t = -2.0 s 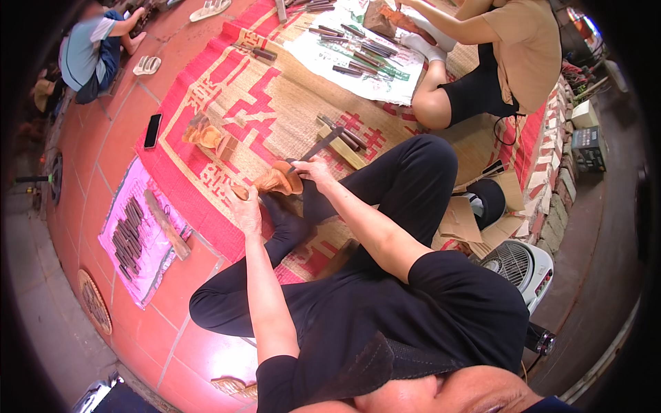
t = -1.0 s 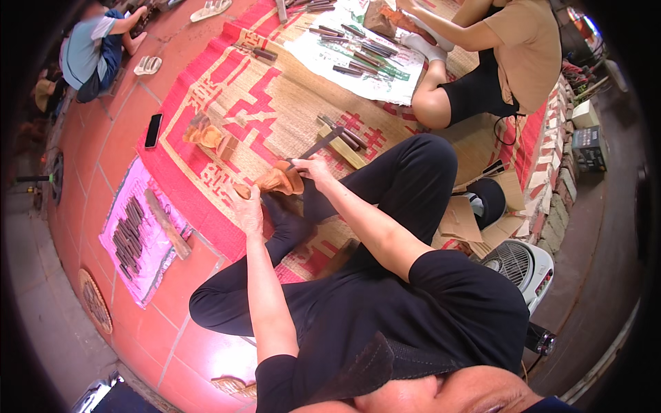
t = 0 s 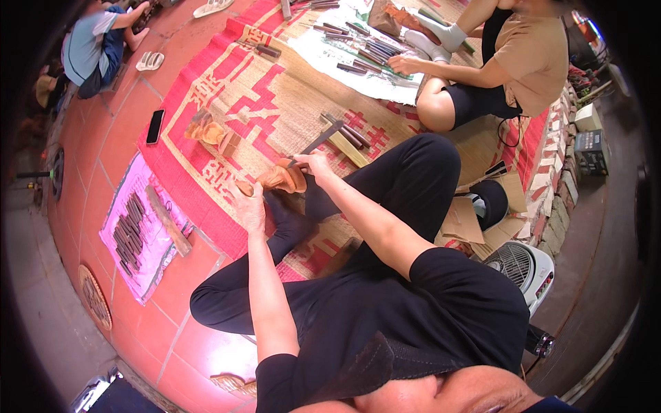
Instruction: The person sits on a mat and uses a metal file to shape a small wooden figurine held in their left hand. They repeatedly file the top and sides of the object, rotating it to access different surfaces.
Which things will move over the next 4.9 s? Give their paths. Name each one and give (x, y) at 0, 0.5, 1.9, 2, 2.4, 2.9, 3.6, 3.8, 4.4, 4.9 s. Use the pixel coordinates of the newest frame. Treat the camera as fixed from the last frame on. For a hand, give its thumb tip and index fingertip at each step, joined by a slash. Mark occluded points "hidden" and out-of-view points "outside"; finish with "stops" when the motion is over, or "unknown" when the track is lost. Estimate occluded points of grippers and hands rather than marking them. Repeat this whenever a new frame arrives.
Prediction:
carved wooden figurine: (278, 180) (277, 180) (277, 180) (277, 179) (277, 180) (275, 180) (277, 179) (276, 180) (281, 190) (278, 198)
long flat metal file: (317, 142) (308, 143) (301, 139) (302, 138) (306, 135) (312, 128) (312, 122) (315, 127) (332, 124) (324, 135)
left hand: (257, 185)/(230, 177) (257, 184)/(230, 177) (258, 185)/(232, 176) (258, 185)/(231, 176) (258, 185)/(231, 177) (261, 185)/(233, 177) (257, 177)/(227, 177) (261, 179)/(232, 175) (271, 192)/(237, 177) (262, 212)/(238, 195)

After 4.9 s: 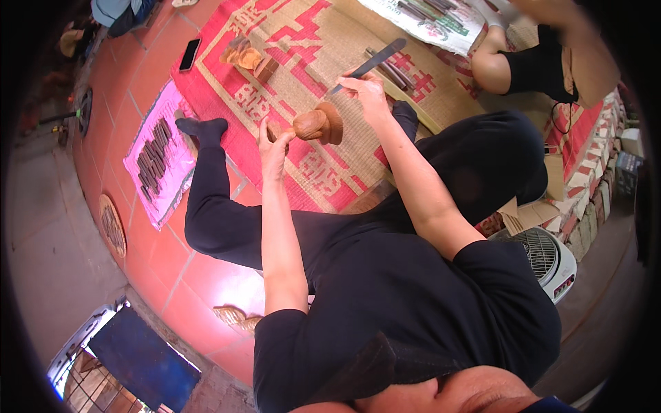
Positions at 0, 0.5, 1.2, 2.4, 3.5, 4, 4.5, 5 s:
carved wooden figurine: (310, 125) (289, 134) (307, 127) (331, 127) (314, 121) (333, 132) (332, 134) (328, 132)
long flat metal file: (367, 65) (359, 69) (355, 73) (377, 73) (384, 71) (390, 81) (370, 79) (371, 78)
left hand: (291, 136)/(269, 118) (261, 154)/(230, 114) (235, 144)/(241, 120) (308, 109)/(328, 107) (289, 105)/(306, 93) (320, 116)/(324, 105) (323, 118)/(331, 102) (319, 120)/(327, 98)
right hand: (340, 79)/(343, 77) (335, 78)/(336, 76) (342, 77)/(339, 80) (340, 87)/(341, 86) (334, 96)/(336, 91) (351, 99)/(351, 92) (337, 96)/(337, 93) (336, 93)/(339, 91)

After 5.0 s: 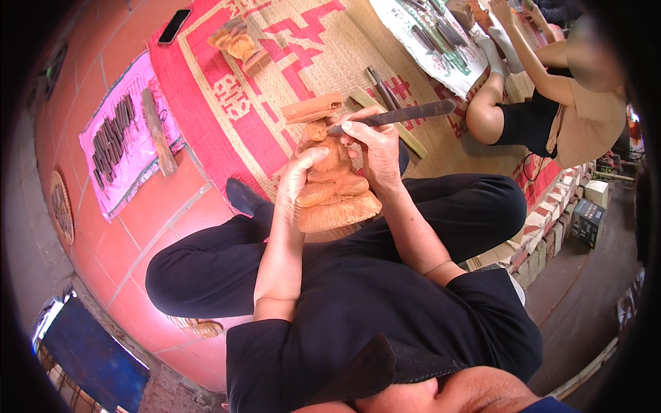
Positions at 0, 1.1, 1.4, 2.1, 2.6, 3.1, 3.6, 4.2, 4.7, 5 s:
left hand: (324, 150)/(333, 122) (321, 159)/(344, 141) (324, 160)/(342, 134) (322, 158)/(339, 130) (321, 157)/(340, 128) (317, 156)/(337, 130) (316, 155)/(336, 130) (318, 157)/(336, 131) (312, 149)/(338, 136) (286, 135)/(334, 132)

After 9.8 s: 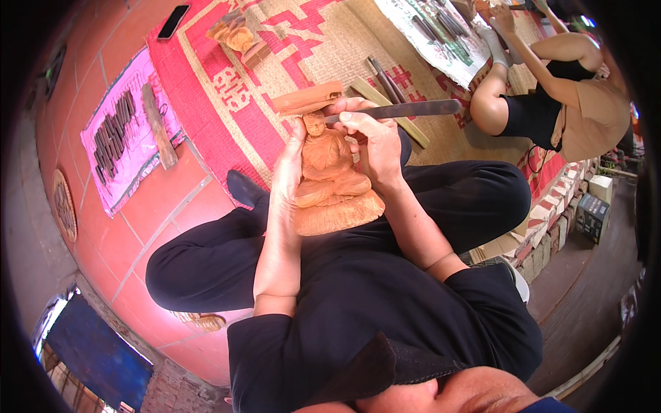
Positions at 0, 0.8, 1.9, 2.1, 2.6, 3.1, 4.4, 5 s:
long flat metal file: (393, 112) (394, 111) (394, 113) (396, 108) (403, 109) stops

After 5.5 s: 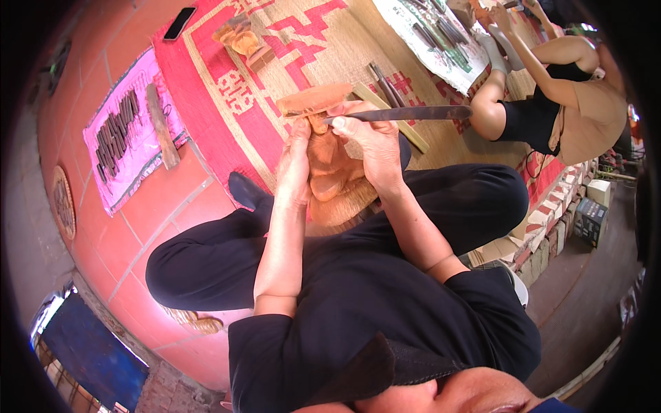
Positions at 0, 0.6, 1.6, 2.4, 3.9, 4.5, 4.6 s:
right hand: (339, 121)/(340, 119) (350, 112)/(347, 110) (350, 115)/(351, 115) (342, 121)/(340, 117) (337, 122)/(340, 121) (346, 116)/(343, 119) (346, 117)/(344, 119)

